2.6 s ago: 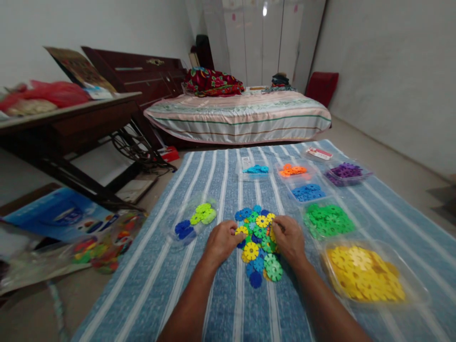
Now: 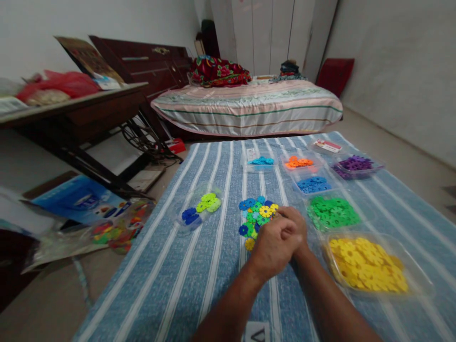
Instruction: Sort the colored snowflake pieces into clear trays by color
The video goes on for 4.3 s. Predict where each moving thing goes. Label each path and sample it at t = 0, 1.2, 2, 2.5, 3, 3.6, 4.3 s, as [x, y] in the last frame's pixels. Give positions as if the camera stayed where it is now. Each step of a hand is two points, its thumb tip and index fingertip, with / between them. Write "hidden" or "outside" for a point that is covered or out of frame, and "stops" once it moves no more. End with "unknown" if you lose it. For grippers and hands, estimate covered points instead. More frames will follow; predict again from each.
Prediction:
dark blue snowflake piece: [243, 230] [219, 214] hidden hidden hidden hidden hidden
dark blue snowflake piece: [257, 266] [257, 266] [257, 266] [261, 274] [194, 215] hidden hidden
left hand: [297, 239]/[299, 237] [218, 215]/[220, 217] [253, 266]/[252, 269] [258, 274]/[258, 278] [188, 214]/[192, 220] [245, 247]/[246, 251] [248, 247]/[246, 247]

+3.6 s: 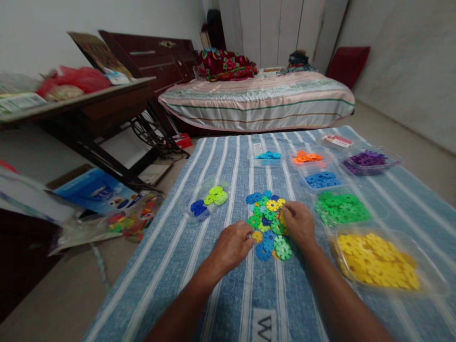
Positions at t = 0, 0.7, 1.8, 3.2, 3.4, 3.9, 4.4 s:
blue snowflake piece: [268, 244] [268, 244] hidden [297, 193] hidden hidden hidden
blue snowflake piece: [263, 253] [263, 253] [263, 253] [263, 253] [263, 253] [263, 253] [274, 245]
left hand: [251, 238]/[252, 243] [254, 239]/[252, 239] [307, 236]/[308, 235] [291, 193]/[289, 189] [299, 178]/[295, 174] [265, 231]/[265, 234] [268, 236]/[268, 235]

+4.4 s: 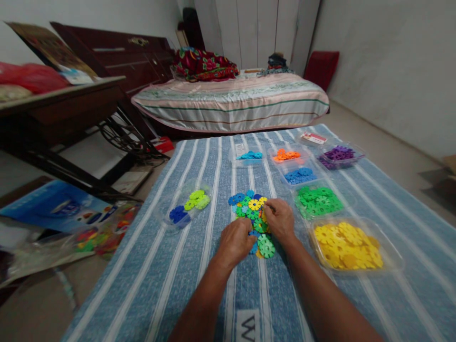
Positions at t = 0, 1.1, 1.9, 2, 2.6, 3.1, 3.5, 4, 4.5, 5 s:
light blue snowflake piece: hidden [251, 249] [251, 249] [251, 249] [251, 249] [249, 255] [237, 217] hidden hidden hidden
left hand: [251, 238]/[251, 237] [236, 235]/[232, 238] [236, 239]/[234, 242] [237, 241]/[234, 243] [249, 255]/[250, 250] [246, 259]/[245, 259] [241, 216]/[238, 212] [244, 171]/[242, 173] [243, 217]/[242, 220] [241, 226]/[240, 225]

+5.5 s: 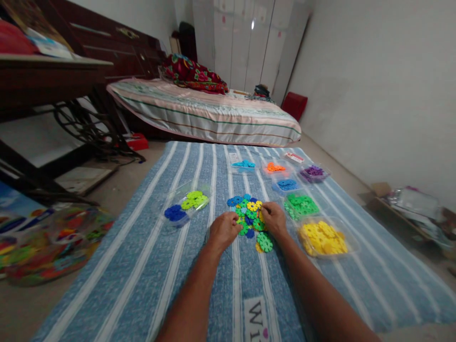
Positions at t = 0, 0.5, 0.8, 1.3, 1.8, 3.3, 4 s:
left hand: [238, 227]/[239, 225] [234, 231]/[238, 227] [235, 232]/[238, 230] [242, 229]/[237, 228] [289, 193]/[285, 191] [297, 191]/[295, 188] [268, 249]/[263, 238]

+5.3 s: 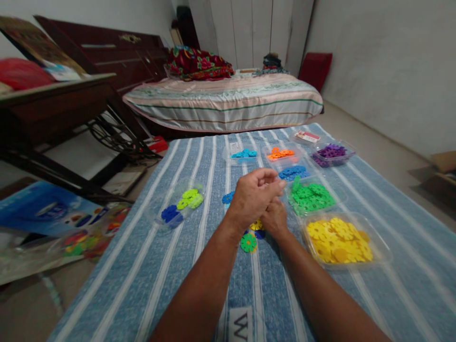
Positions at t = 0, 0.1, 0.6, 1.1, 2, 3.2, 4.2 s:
left hand: [280, 188]/[277, 182] [267, 199]/[267, 199] [254, 234]/[253, 228] [245, 247]/[245, 240] [280, 197]/[279, 190] [251, 242]/[250, 252] [256, 225]/[257, 230]

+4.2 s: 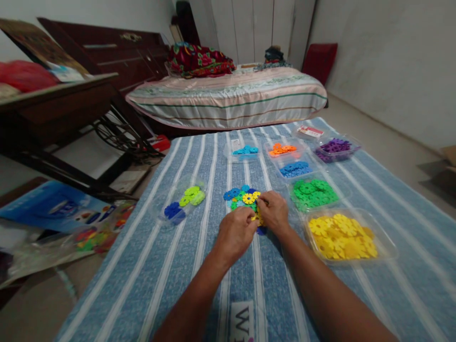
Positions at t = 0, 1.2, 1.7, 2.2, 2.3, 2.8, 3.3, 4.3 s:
dark blue snowflake piece: hidden hidden [245, 232] [219, 218] [195, 208] [172, 209] hidden hidden
dark blue snowflake piece: [261, 230] [261, 230] [261, 230] [261, 230] [261, 230] [261, 230] [261, 230] [195, 208]
left hand: [256, 222]/[257, 226] [270, 213]/[274, 217] [245, 236]/[244, 236] [217, 218]/[221, 221] [194, 209]/[199, 209] [165, 209]/[169, 209] [261, 234]/[256, 234] [194, 211]/[192, 216]

